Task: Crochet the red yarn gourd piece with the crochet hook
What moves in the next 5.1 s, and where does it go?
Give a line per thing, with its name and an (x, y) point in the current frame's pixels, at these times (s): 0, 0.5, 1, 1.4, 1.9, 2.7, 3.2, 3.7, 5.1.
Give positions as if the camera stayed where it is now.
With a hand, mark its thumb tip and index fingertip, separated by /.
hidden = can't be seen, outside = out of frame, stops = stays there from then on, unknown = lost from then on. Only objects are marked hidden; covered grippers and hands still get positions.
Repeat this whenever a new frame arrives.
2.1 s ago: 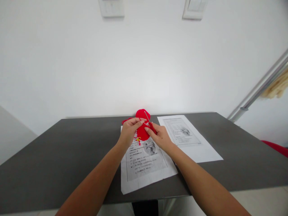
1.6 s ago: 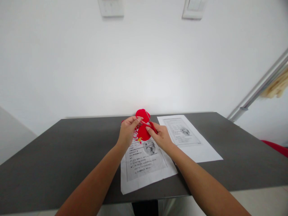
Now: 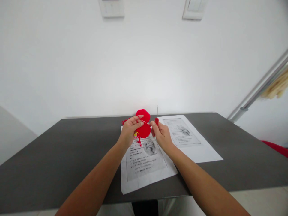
red-handled crochet hook: (157, 122) (166, 124) (165, 125) (165, 125) (165, 124) (158, 129) (161, 124) (157, 125) (160, 130)
red crocheted gourd piece with yellow stitch marker: (144, 131) (144, 131) (144, 131) (144, 131) (145, 131) (147, 132) (141, 133) (140, 134) (145, 137)
left hand: (145, 123)/(143, 116) (145, 123)/(143, 117) (145, 124)/(143, 118) (145, 124)/(143, 118) (146, 124)/(143, 118) (148, 127)/(143, 112) (145, 121)/(144, 115) (144, 123)/(143, 117) (136, 118)/(136, 123)
right hand: (152, 122)/(150, 129) (158, 118)/(154, 122) (156, 119)/(153, 123) (157, 119)/(153, 123) (157, 119)/(153, 123) (148, 125)/(148, 125) (151, 120)/(149, 127) (143, 130)/(146, 128) (146, 133)/(150, 132)

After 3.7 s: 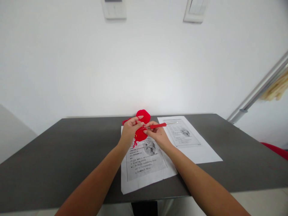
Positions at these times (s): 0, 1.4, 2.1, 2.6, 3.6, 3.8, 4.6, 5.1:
red-handled crochet hook: (158, 125) (160, 130) (162, 128) (161, 131) (162, 132) (162, 132) (162, 129) (162, 128)
red crocheted gourd piece with yellow stitch marker: (141, 134) (145, 137) (150, 138) (147, 134) (144, 135) stops
left hand: (145, 123)/(143, 117) (136, 118)/(137, 123) (134, 115)/(141, 117) (143, 123)/(144, 125) (147, 130)/(149, 124) (146, 131)/(148, 126) (148, 131)/(149, 122) (148, 131)/(149, 123)
right hand: (144, 131)/(146, 128) (147, 133)/(150, 132) (152, 134)/(153, 133) (151, 130)/(150, 131) (150, 131)/(149, 129) (150, 130)/(149, 129) (150, 127)/(148, 129) (150, 127)/(148, 126)

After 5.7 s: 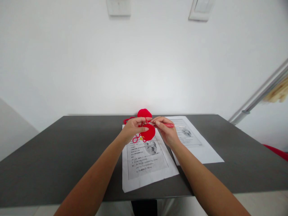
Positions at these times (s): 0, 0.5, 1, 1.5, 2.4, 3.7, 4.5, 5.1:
red-handled crochet hook: (166, 125) (167, 126) (166, 124) (166, 122) (165, 123) (160, 132) (160, 131) (174, 128)
left hand: (150, 129)/(152, 119) (149, 128)/(150, 123) (152, 130)/(152, 124) (151, 128)/(147, 126) (151, 129)/(148, 127) (149, 122)/(147, 126) (147, 120)/(147, 121) (149, 124)/(148, 120)
right hand: (156, 122)/(155, 124) (155, 126)/(154, 125) (158, 121)/(156, 121) (160, 119)/(158, 118) (159, 118)/(158, 119) (150, 127)/(153, 134) (150, 127)/(152, 133) (164, 118)/(163, 126)

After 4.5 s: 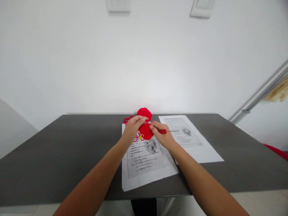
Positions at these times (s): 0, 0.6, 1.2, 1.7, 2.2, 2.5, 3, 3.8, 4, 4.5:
red-handled crochet hook: (161, 131) (175, 128) (171, 128) (172, 128) (172, 125) (170, 125) (163, 128) (159, 130) stops
left hand: (147, 119)/(147, 121) (150, 124)/(148, 119) (151, 123)/(149, 119) (150, 123)/(148, 119) (151, 123)/(148, 119) (152, 124)/(149, 120) (150, 125)/(146, 111) (144, 119)/(145, 117) (143, 120)/(144, 118) (143, 123)/(143, 124)
right hand: (151, 126)/(152, 132) (165, 117)/(164, 125) (162, 119)/(161, 126) (162, 119)/(161, 125) (162, 116)/(162, 123) (160, 117)/(160, 123) (153, 125)/(151, 124) (146, 130)/(147, 128) stops

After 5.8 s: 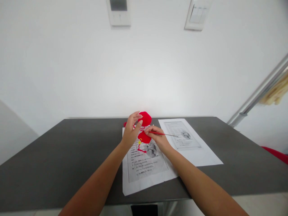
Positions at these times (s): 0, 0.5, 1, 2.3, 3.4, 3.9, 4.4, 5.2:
red-handled crochet hook: (157, 133) (163, 133) (161, 135) (164, 128) (160, 134) (157, 137) (155, 138) (155, 136)
red crocheted gourd piece with yellow stitch marker: (144, 137) (148, 132) (145, 135) (143, 135) (143, 134) (144, 133) (145, 132) (141, 132)
left hand: (142, 121)/(140, 113) (145, 122)/(149, 125) (148, 130)/(149, 122) (146, 131)/(148, 122) (144, 131)/(147, 124) (146, 128)/(145, 121) (147, 127)/(145, 122) (141, 129)/(145, 124)
right hand: (146, 133)/(146, 133) (152, 128)/(151, 129) (151, 132)/(147, 130) (153, 128)/(151, 127) (151, 132)/(149, 135) (150, 133)/(146, 132) (148, 133)/(144, 130) (147, 133)/(143, 132)

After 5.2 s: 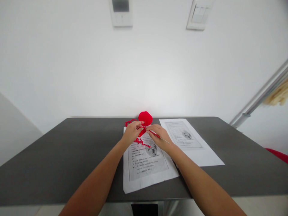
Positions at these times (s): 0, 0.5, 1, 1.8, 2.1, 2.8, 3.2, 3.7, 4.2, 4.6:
red-handled crochet hook: (155, 135) (159, 129) (161, 129) (159, 131) (158, 132) (157, 136) (157, 135) (158, 133) (158, 133) (160, 129)
red crocheted gourd piece with yellow stitch marker: (142, 131) (142, 132) (141, 136) (143, 134) (145, 132) (142, 134) (142, 134) (138, 132) (134, 131) (134, 133)

